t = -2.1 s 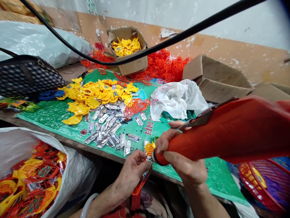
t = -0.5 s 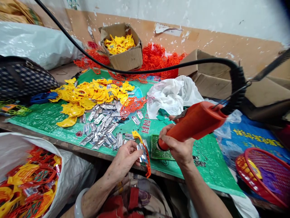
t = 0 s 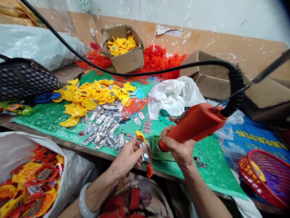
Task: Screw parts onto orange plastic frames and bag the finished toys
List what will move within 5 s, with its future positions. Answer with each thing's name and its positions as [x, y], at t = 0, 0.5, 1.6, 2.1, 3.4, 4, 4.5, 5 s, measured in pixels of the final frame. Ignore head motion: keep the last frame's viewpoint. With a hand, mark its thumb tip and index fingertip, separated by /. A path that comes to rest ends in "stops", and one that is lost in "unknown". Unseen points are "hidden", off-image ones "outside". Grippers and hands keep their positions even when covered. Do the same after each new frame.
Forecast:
red electric screwdriver: [193, 126] [220, 121] [209, 124] [208, 134] [213, 168] [88, 149] hidden outside
assembled yellow and orange toy: [146, 153] [146, 152] [145, 153] [144, 154] [136, 171] [68, 181] outside outside
left hand: [148, 147]/[144, 149] [148, 147]/[146, 150] [147, 148]/[145, 150] [147, 150]/[145, 150] [128, 172]/[132, 155] [54, 199]/[56, 175] outside outside
right hand: [162, 136]/[165, 139] [176, 138]/[185, 113] [153, 147]/[156, 140] [147, 153]/[149, 138] [162, 183]/[167, 145] [51, 179]/[73, 133] unknown

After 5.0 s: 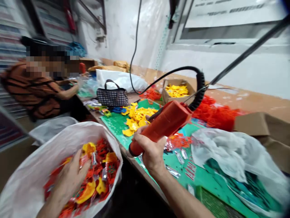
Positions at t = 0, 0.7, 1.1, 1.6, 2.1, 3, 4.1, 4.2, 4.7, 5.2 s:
red electric screwdriver: [161, 126] outside outside stops
orange plastic frame: hidden [182, 137] [176, 126] [178, 169] [183, 169] [183, 207] [181, 188] [182, 189] [182, 187] [183, 191]
teal plastic part: hidden hidden hidden hidden hidden [192, 196] [183, 180] [184, 181] [185, 184] [189, 194]
left hand: [91, 158]/[91, 151] [184, 138]/[181, 134] [181, 132]/[174, 124] [178, 170]/[176, 150] [181, 165]/[181, 163] [198, 203]/[191, 193] [182, 177]/[187, 177] [183, 177]/[186, 176] [188, 180]/[187, 175] [188, 184]/[189, 180]
right hand: [136, 134]/[139, 135] [260, 174]/[273, 178] [237, 180]/[244, 172] [205, 167]/[206, 163] [202, 190]/[197, 190] [192, 195]/[186, 187] [182, 186]/[180, 179] [185, 186]/[182, 178] [183, 188]/[181, 183] [189, 201]/[187, 186]

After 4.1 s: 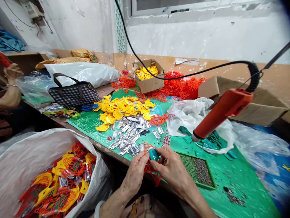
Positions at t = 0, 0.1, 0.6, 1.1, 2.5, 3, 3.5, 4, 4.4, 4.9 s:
orange plastic frame: [151, 162] [152, 163] [152, 161] [153, 165] [154, 163] [154, 164] [154, 164] [155, 165] [158, 165] [157, 166]
teal plastic part: [154, 155] [154, 155] [156, 157] [158, 164] [159, 163] [158, 165] [158, 164] [158, 165] [166, 164] [161, 167]
left hand: [150, 153]/[156, 151] [151, 153]/[154, 151] [155, 154]/[155, 149] [156, 157]/[157, 153] [154, 156]/[155, 150] [153, 158]/[154, 152] [154, 158]/[154, 152] [153, 158]/[152, 153] [155, 158]/[156, 152] [155, 160]/[157, 154]
right hand: [153, 160]/[151, 155] [156, 159]/[153, 154] [155, 161]/[153, 158] [160, 170]/[156, 159] [160, 167]/[157, 153] [159, 169]/[158, 158] [159, 169]/[157, 159] [159, 169]/[157, 158] [165, 170]/[165, 157] [161, 171]/[159, 157]

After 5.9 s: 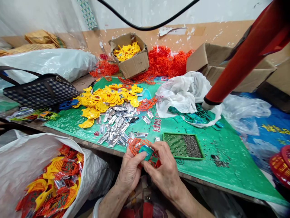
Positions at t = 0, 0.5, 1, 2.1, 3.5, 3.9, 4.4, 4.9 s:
right hand: [146, 157]/[147, 146] [148, 159]/[151, 150] [148, 160]/[150, 153] [150, 161]/[151, 157] [151, 161]/[152, 151] [150, 159]/[152, 148] [151, 157]/[152, 146] [150, 158]/[151, 149]

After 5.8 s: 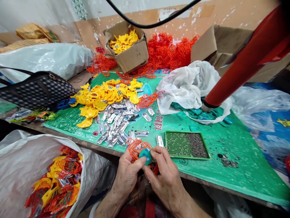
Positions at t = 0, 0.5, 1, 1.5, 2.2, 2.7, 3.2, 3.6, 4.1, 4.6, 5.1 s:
red electric screwdriver: [247, 58] [247, 58] [247, 58] [232, 59] [252, 89] [225, 104] [223, 106] [223, 106] hidden [210, 137] [210, 134]
orange plastic frame: [143, 155] [144, 156] [145, 160] [144, 158] [151, 160] [156, 162] stops
teal plastic part: [145, 157] [146, 156] [146, 159] [145, 156] [152, 157] [157, 160] stops
left hand: [147, 157]/[144, 144] [148, 156]/[145, 144] [147, 159]/[146, 147] [145, 154]/[146, 145] [153, 156]/[154, 146] [160, 160]/[162, 148] [159, 160]/[160, 152] [160, 164]/[161, 154] [161, 162]/[160, 152] stops
right hand: [147, 162]/[148, 154] [170, 161]/[173, 146] unknown

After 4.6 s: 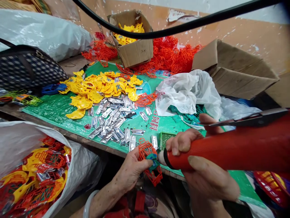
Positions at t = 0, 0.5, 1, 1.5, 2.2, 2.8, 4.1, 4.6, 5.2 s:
red electric screwdriver: hidden [230, 145] hidden hidden [239, 128] [234, 128] hidden hidden hidden
left hand: [156, 162]/[154, 152] [156, 163]/[155, 151] [157, 164]/[154, 154] [156, 164]/[154, 153] [152, 159]/[153, 152] [152, 157]/[153, 153] [154, 158]/[153, 149] stops
right hand: [188, 155]/[209, 121] [186, 153]/[200, 118] [170, 159]/[185, 138] [182, 159]/[201, 127] [185, 133]/[193, 125] [182, 133]/[187, 133] [207, 161]/[224, 124] [197, 159]/[216, 123] [191, 163]/[206, 133]

